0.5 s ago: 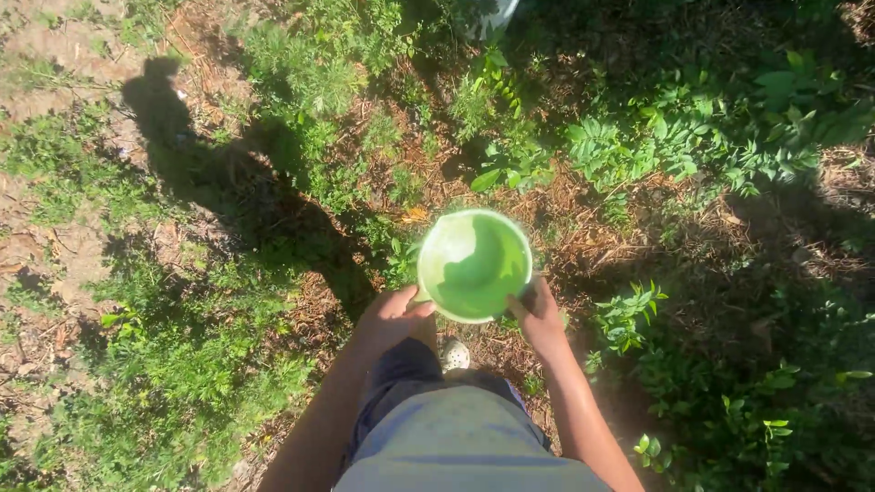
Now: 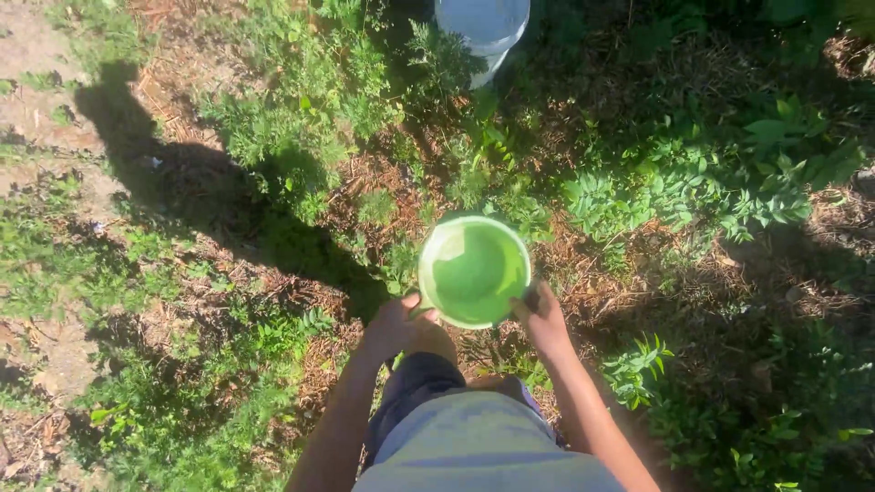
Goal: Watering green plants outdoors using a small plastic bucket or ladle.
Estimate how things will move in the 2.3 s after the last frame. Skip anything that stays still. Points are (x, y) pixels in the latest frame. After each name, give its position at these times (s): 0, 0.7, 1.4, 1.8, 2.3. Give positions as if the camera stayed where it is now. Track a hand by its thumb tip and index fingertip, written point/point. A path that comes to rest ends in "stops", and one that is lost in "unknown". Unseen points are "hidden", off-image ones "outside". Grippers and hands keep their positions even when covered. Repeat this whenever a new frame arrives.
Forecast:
green plastic ladle: (474, 272) (464, 92) outside (461, 1) (457, 42)
left hand: (436, 316)/(432, 303) (436, 106)/(432, 119) (457, 1)/(451, 6) (460, 17)/(458, 23) (454, 59)/(447, 51)
right hand: (508, 298)/(514, 287) (502, 113)/(505, 108) (512, 33)/(506, 37) (511, 42)/(506, 51) (500, 42)/(524, 45)

